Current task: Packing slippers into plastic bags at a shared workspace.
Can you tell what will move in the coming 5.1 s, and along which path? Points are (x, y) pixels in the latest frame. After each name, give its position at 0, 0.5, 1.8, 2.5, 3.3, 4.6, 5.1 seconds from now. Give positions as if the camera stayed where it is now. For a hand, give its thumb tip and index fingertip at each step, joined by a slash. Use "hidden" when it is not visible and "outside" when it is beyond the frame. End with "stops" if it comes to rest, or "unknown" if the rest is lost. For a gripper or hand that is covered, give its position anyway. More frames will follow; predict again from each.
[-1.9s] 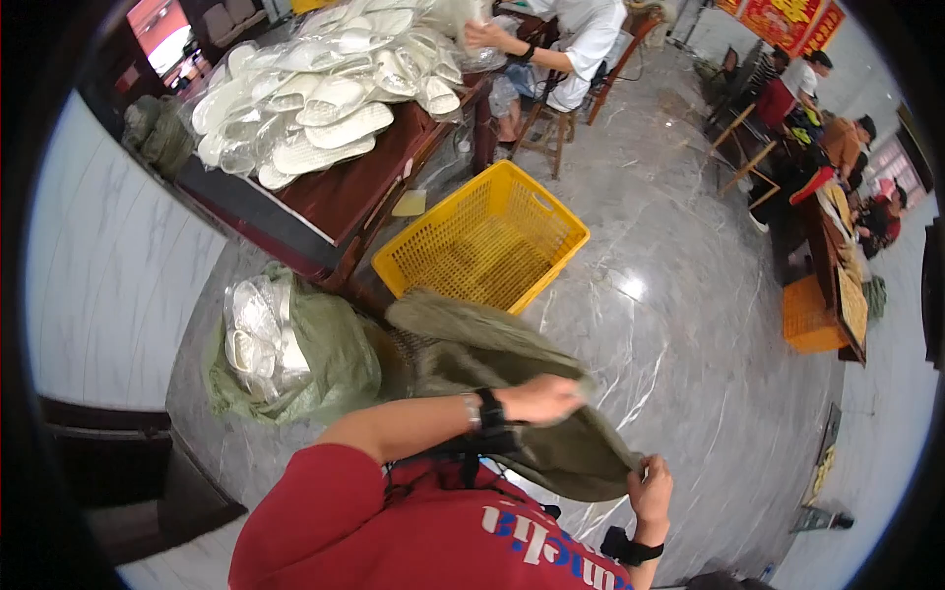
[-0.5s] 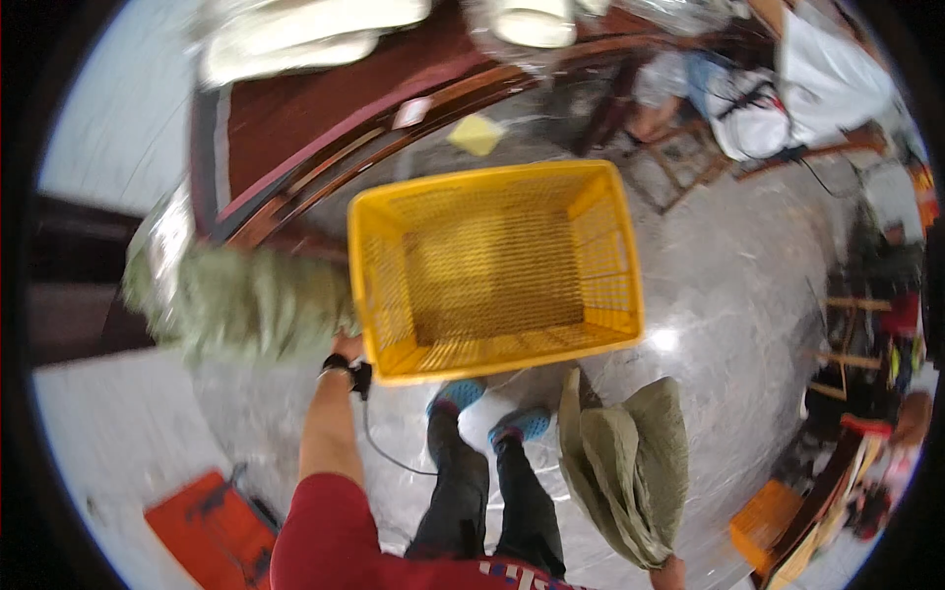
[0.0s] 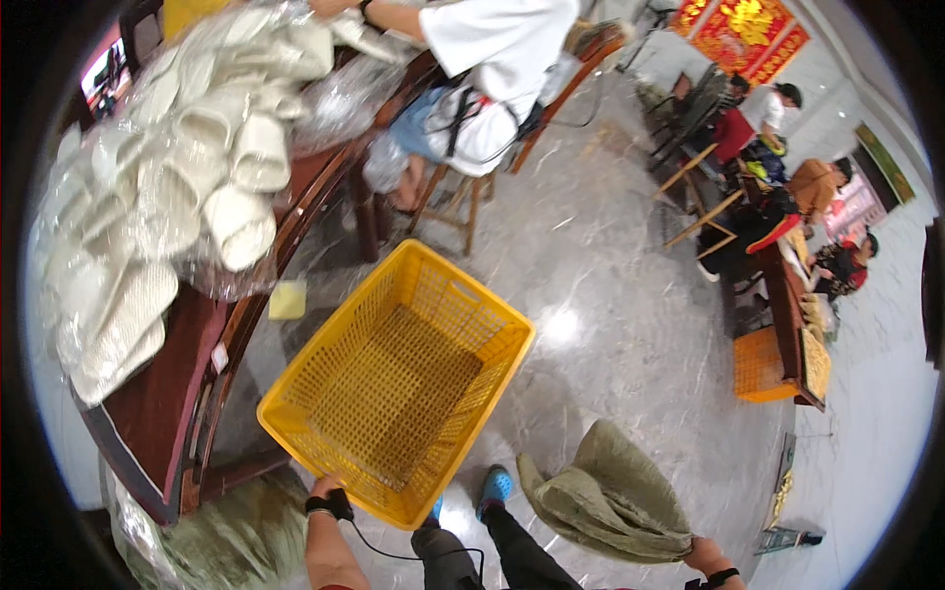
yellow plastic crate: (396, 383) (470, 344) (620, 189) (647, 127) (632, 93) (595, 43) (558, 47)
green woven sack: (608, 499) (656, 535) (717, 334) (707, 228) (680, 132) (647, 63) (631, 49)
left hand: (348, 468)/(350, 471) (429, 433)/(427, 438) (634, 212)/(634, 220) (655, 143)/(660, 146) (649, 109)/(649, 109) (603, 47)/(606, 48) (554, 51)/(552, 53)
right hand: (684, 561)/(695, 556) (694, 580)/(697, 572) (760, 373)/(758, 376) (753, 248)/(754, 255) (723, 137)/(723, 143) (669, 58)/(671, 62) (656, 39)/(654, 40)

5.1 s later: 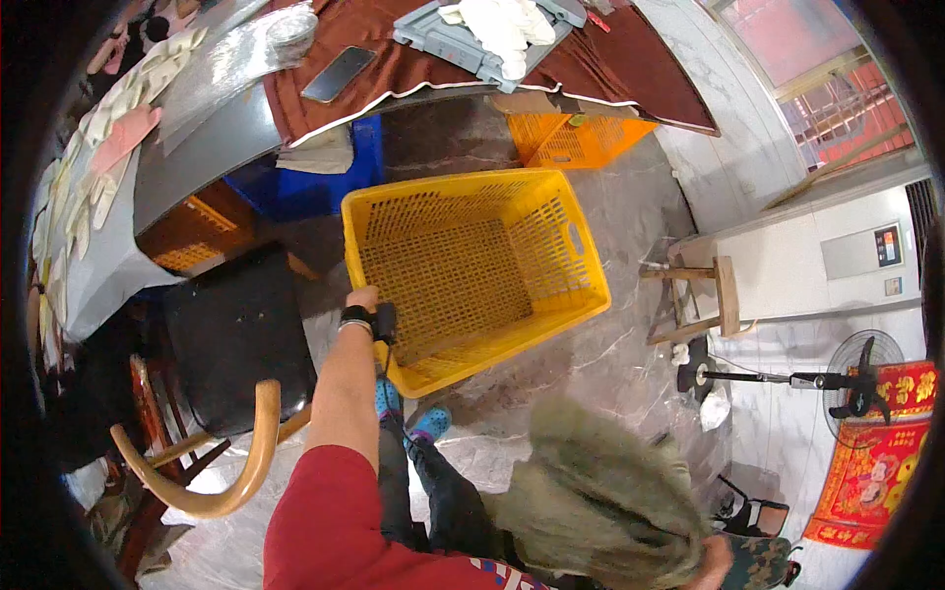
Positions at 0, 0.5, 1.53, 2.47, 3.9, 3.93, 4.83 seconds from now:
yellow plastic crate: (470, 277) (464, 278) (568, 238) (568, 238) (568, 238) (568, 238) (476, 275)
green woven sack: (602, 499) (673, 318) (556, 227) (806, 331) (328, 537) (331, 540) (416, 483)
left hand: (391, 304)/(390, 301) (374, 310)/(372, 311) (264, 225)/(278, 222) unknown
right hand: (684, 570)/(690, 554) (824, 460)/(841, 442) (654, 166)/(648, 160) unknown

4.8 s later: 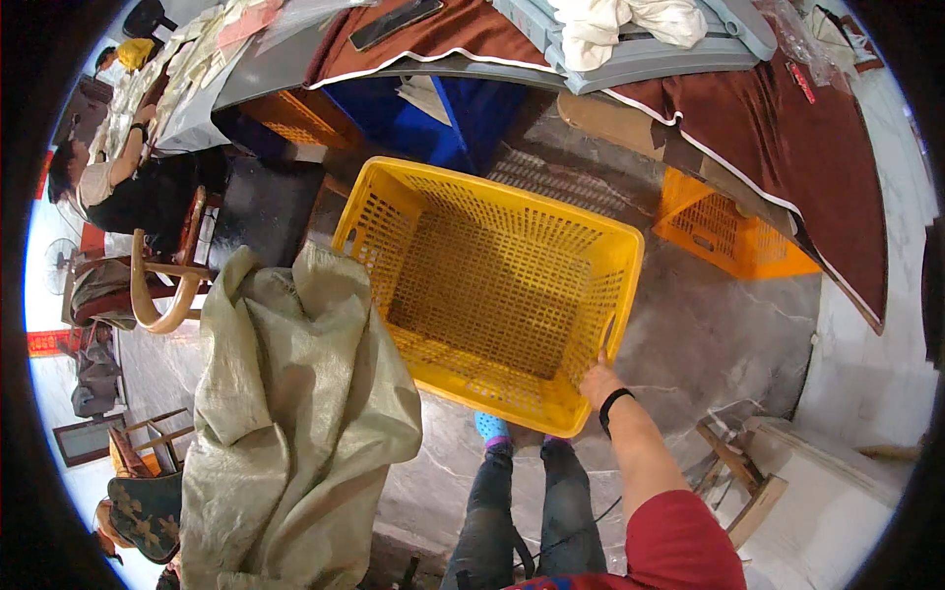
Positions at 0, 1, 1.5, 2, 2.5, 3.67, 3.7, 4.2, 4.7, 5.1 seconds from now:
yellow plastic crate: (487, 292) (592, 237) (650, 208) stops
green woven sack: (292, 420) (372, 429) (322, 416) (186, 446) (223, 35) (398, 111) (405, 113) (341, 98) (152, 219) (70, 283)
left hand: (201, 503)/(200, 487) (211, 545)/(208, 535) (350, 469)/(344, 437) (86, 341)/(126, 284) outside/(345, 2) (389, 180)/(380, 123) (411, 171)/(396, 119) (273, 72)/(283, 63) (73, 312)/(84, 307) (73, 301)/(91, 308)
right hand: (596, 397)/(592, 389) (568, 366)/(574, 365) (470, 433)/(465, 397) (292, 400)/(340, 368) outside unknown

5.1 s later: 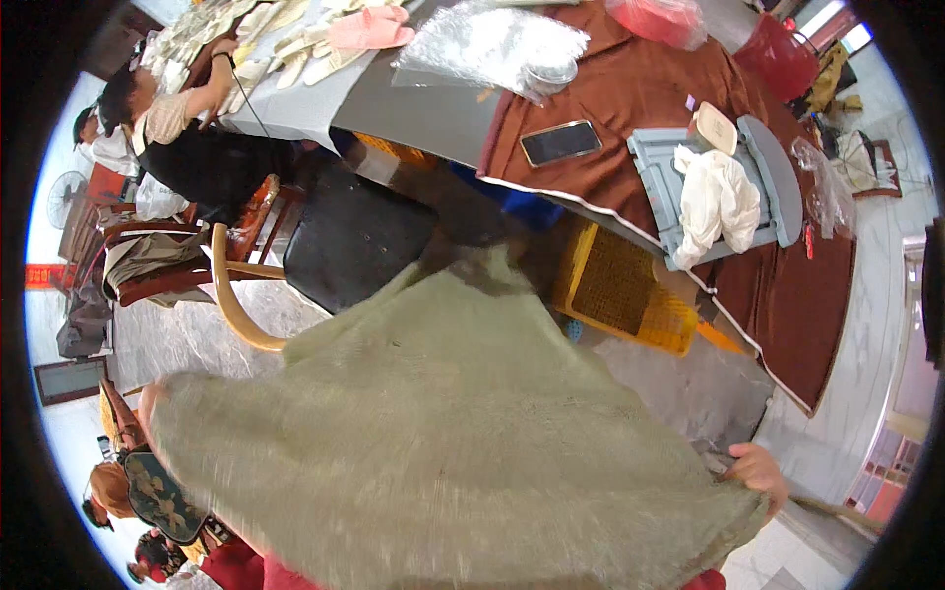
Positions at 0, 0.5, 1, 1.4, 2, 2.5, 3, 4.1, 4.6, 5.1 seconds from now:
green woven sack: (450, 435) (471, 358) (631, 276) (636, 228) (656, 223) (616, 230) (606, 234) (576, 242) (584, 254) (593, 236)
left hand: (214, 355)/(236, 357) (326, 221)/(342, 212) (575, 149)/(582, 122) (628, 133)/(609, 105) (659, 234)/(659, 168) (619, 218)/(621, 204) (619, 201)/(614, 191) (633, 248)/(649, 225) (647, 207)/(650, 198) (626, 116)/(629, 125)
right hand: (737, 522)/(745, 487) (748, 462)/(756, 446) (727, 364)/(728, 367) (695, 342)/(699, 346) (696, 274)/(704, 281) (691, 258)/(708, 238) (672, 277)/(703, 238) (695, 264)/(704, 235) (701, 276)/(709, 246) (684, 281)/(686, 251)

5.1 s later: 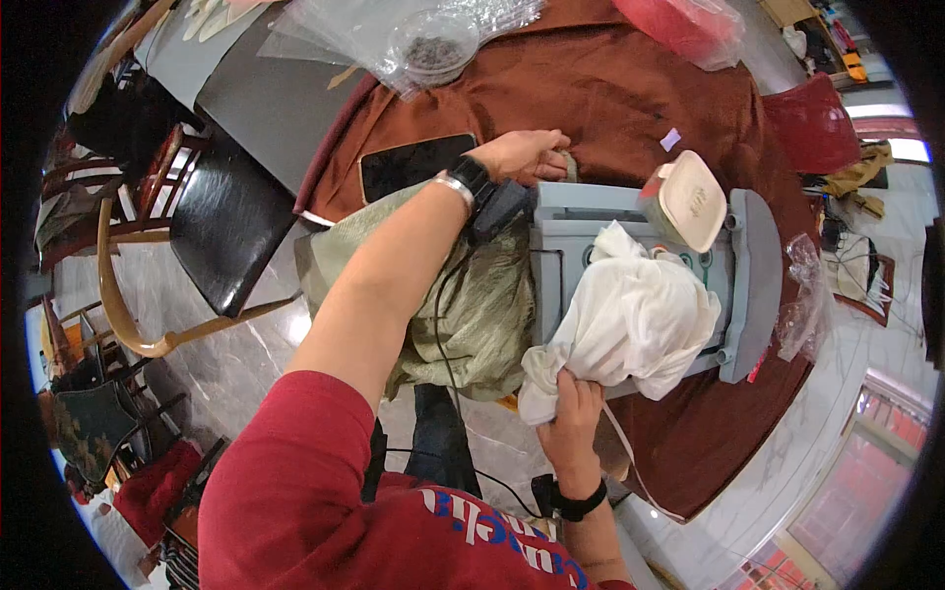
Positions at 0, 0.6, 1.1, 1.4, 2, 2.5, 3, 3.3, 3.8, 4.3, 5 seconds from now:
green woven sack: (443, 302) (428, 279) (431, 287) (435, 288) (433, 293) (388, 287) (416, 293) (406, 355) (429, 313) (439, 251) (422, 298)
blue-grey plastic tray with white cloth: (650, 288) (652, 286) (657, 283) (657, 280) (656, 285) (675, 286) stops
left hand: (559, 137)/(566, 146) (519, 374)/(526, 351) (545, 379)/(547, 361) (570, 387)/(583, 361) (474, 338)/(458, 318) (314, 235)/(311, 194) (216, 312)/(223, 294) (161, 298)/(164, 276) (111, 254)/(112, 243) (201, 189)/(205, 177) (161, 146)/(168, 148)
right hand: (546, 402)/(561, 370) (551, 394)/(572, 368) (558, 404)/(581, 373) (556, 401)/(579, 372) (549, 388)/(569, 363) (474, 430)/(513, 404) (459, 398)/(463, 400) (573, 515)/(581, 506) (510, 462)/(521, 461) (407, 299)/(416, 277) (404, 271)/(412, 246)

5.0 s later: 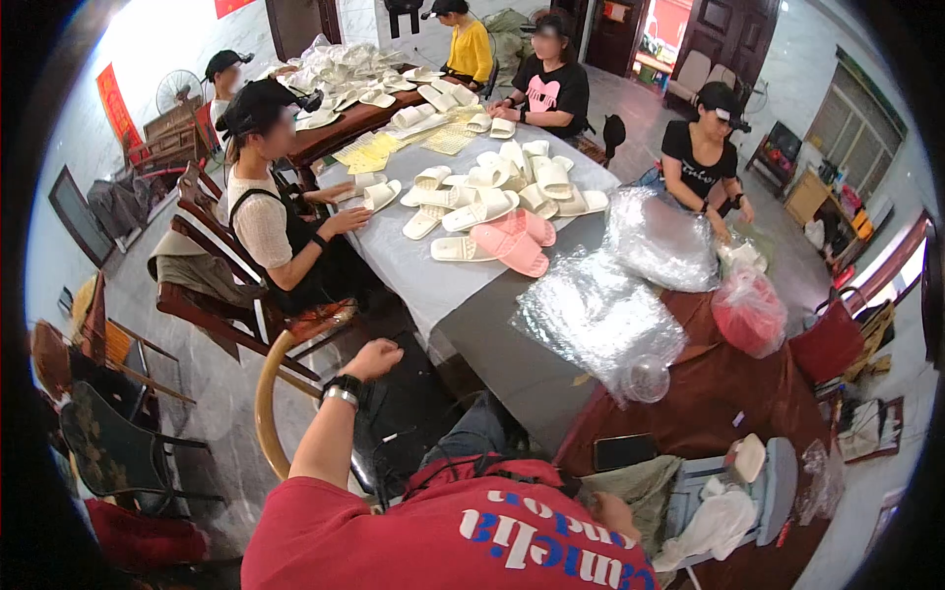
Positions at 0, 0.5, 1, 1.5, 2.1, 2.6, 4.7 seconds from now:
clear plastic bag: hidden hidden (589, 332) (592, 327) (521, 338) (527, 322) (521, 347)
left hand: (401, 353)/(396, 353) (499, 313)/(506, 304) (463, 318)/(474, 299) (444, 343)/(464, 308) (461, 303)/(477, 292) (519, 247)/(526, 253) (498, 211)/(496, 180)
right hand: (589, 508)/(593, 494) (562, 374)/(573, 360) (576, 347)/(591, 334) (595, 328)/(597, 333) (489, 301)/(492, 302) (509, 382)/(524, 368) (516, 376)/(534, 363)

